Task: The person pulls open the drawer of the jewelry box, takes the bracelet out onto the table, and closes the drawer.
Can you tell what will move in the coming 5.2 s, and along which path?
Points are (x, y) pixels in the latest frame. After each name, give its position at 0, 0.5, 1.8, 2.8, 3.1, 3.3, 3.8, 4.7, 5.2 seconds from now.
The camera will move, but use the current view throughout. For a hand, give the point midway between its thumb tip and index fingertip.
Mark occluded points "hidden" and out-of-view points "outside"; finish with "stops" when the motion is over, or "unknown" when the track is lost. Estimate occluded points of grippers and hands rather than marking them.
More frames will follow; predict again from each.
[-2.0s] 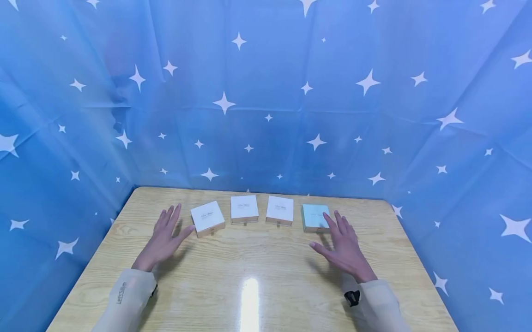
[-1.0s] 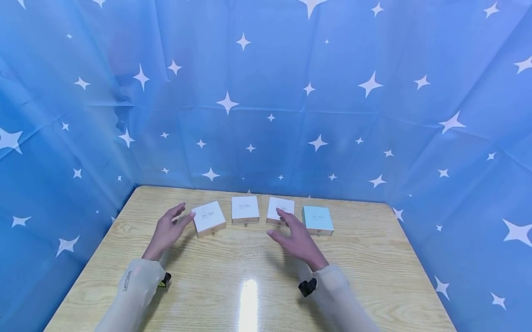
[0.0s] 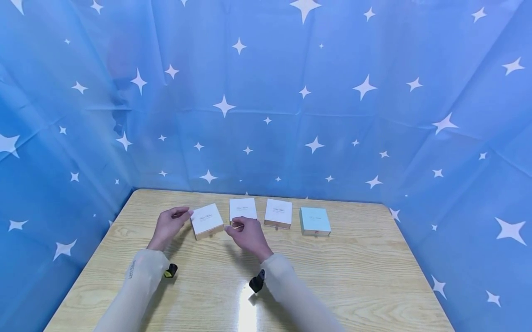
white jewelry box with sliding drawer: (207, 220) (207, 220) (206, 221) (204, 233) (204, 237) stops
left hand: (196, 210) (198, 210) (199, 216) (198, 234) (199, 238) (199, 239) (199, 238) (213, 234) (219, 241)
right hand: (235, 224) (226, 226) (225, 225) (227, 225) (227, 225) (226, 225) (225, 225) (232, 229) (227, 240)

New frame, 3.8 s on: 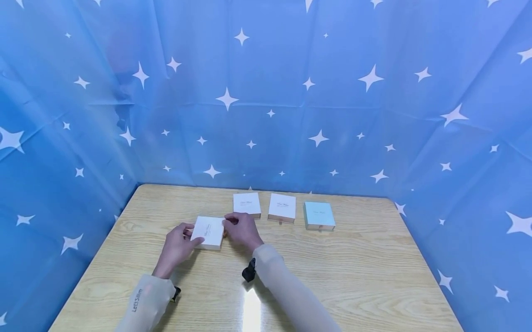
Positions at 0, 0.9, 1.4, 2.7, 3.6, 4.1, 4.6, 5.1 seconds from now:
left hand: (204, 233) (217, 229) (223, 235) stops
right hand: (229, 220) (236, 224) (231, 235) (231, 236) (234, 236) (237, 237) stops

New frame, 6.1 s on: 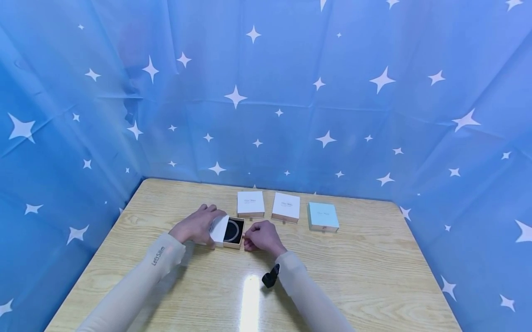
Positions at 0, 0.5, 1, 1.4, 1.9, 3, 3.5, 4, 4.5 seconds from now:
right hand: (251, 237) (254, 237) (256, 238) (257, 238) (259, 237) (261, 237) (258, 229) (246, 229) (236, 232)

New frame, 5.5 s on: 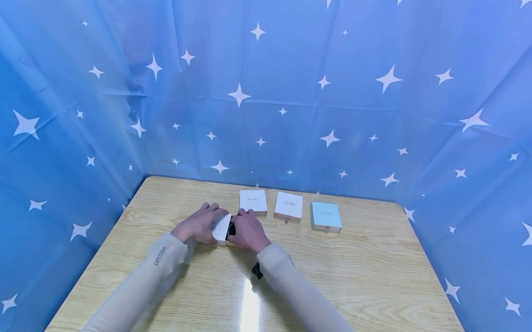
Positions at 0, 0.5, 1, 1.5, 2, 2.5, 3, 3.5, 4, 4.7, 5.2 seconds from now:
pale purple bangle bracelet: hidden hidden hidden (237, 227) (238, 227) (236, 246) (234, 273) (234, 286) stops
right hand: (237, 231) (237, 231) (237, 230) (237, 228) (236, 226) (234, 247) (230, 271) (232, 289) (232, 293) (228, 292) (229, 265)

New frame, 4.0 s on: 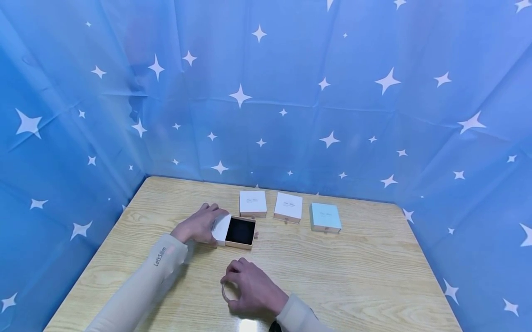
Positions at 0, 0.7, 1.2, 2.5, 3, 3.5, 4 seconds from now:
right hand: (232, 293) (228, 292) (229, 265) (263, 237) (261, 241) stops

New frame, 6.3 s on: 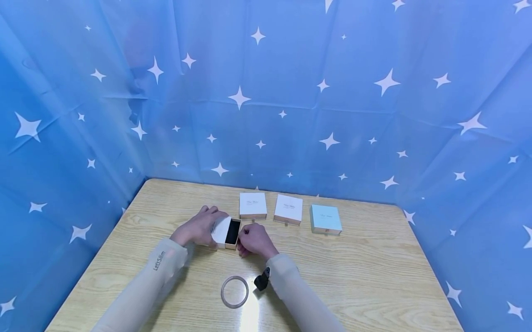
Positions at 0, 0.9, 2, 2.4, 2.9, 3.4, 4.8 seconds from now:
white jewelry box with sliding drawer: (219, 231) (217, 232) (216, 230) (214, 229) (213, 230) (213, 230) (207, 232)
left hand: (228, 233) (228, 233) (228, 226) (217, 220) (209, 230) (209, 230) (204, 219)
right hand: (246, 239) (236, 238) (237, 227) (233, 224) (231, 225) (231, 225) (223, 240)

